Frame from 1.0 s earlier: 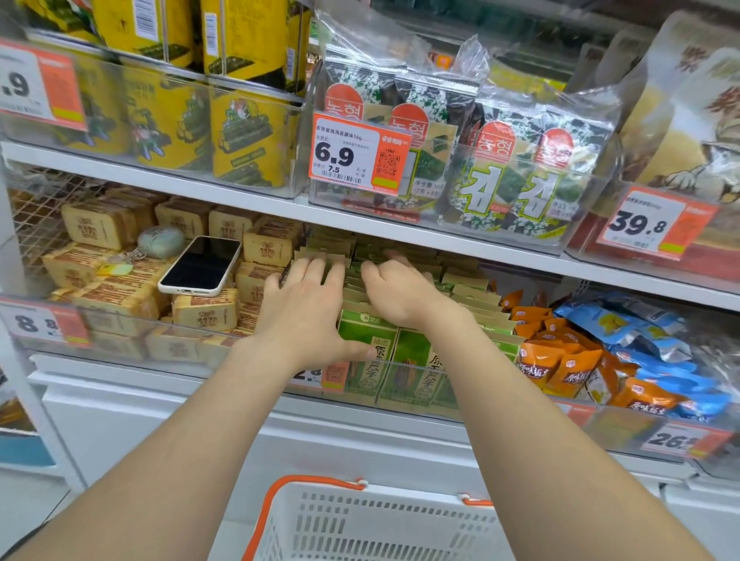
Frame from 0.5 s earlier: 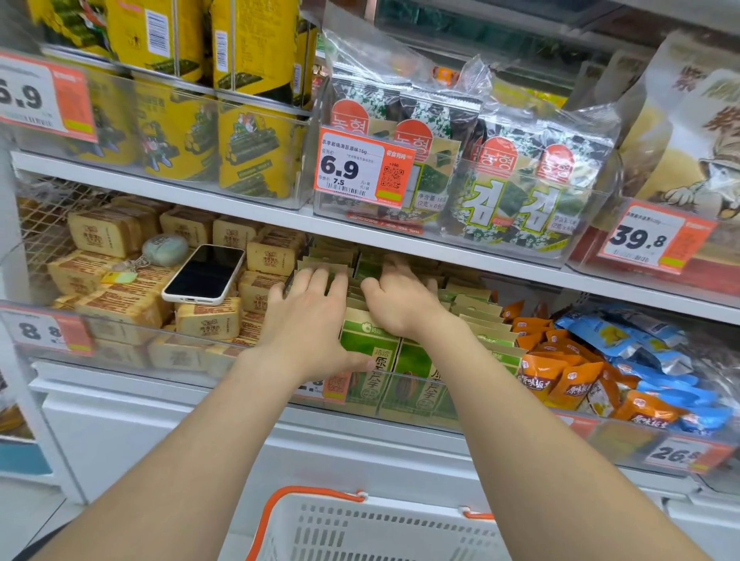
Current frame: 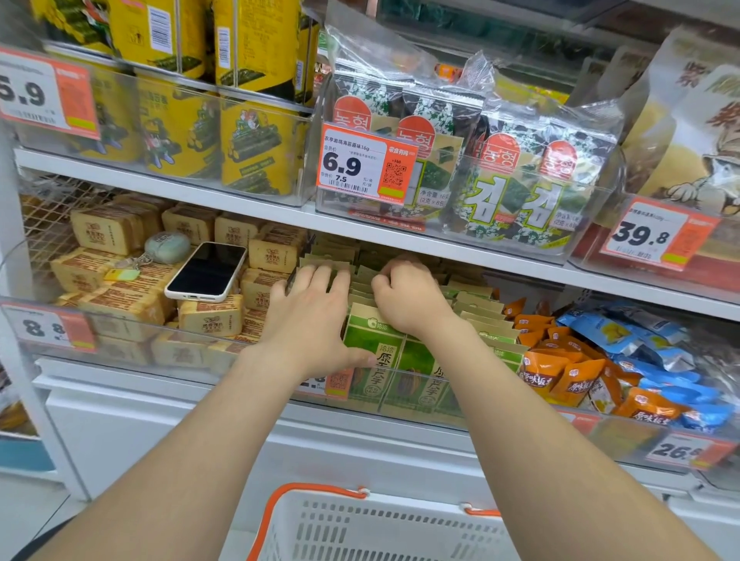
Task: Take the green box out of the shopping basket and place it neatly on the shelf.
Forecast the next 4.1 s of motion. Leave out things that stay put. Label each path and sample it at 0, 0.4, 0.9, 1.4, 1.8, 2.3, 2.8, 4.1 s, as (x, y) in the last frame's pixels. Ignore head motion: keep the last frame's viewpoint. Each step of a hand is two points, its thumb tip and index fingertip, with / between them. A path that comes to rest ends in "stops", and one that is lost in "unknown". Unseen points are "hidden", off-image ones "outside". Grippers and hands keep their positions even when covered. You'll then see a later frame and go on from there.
left hand: (384, 353)/(349, 261) (373, 350)/(361, 281) (360, 342)/(365, 272) (347, 345)/(331, 270) (342, 350)/(354, 262) (430, 373)/(403, 285) (383, 347)/(343, 275) (430, 342)/(412, 303)
right hand: (381, 277)/(383, 290) (372, 270)/(375, 275) (373, 363)/(373, 282) (385, 346)/(383, 293) (374, 335)/(399, 284) (421, 348)/(433, 295) (419, 362)/(457, 303) (436, 303)/(463, 293)

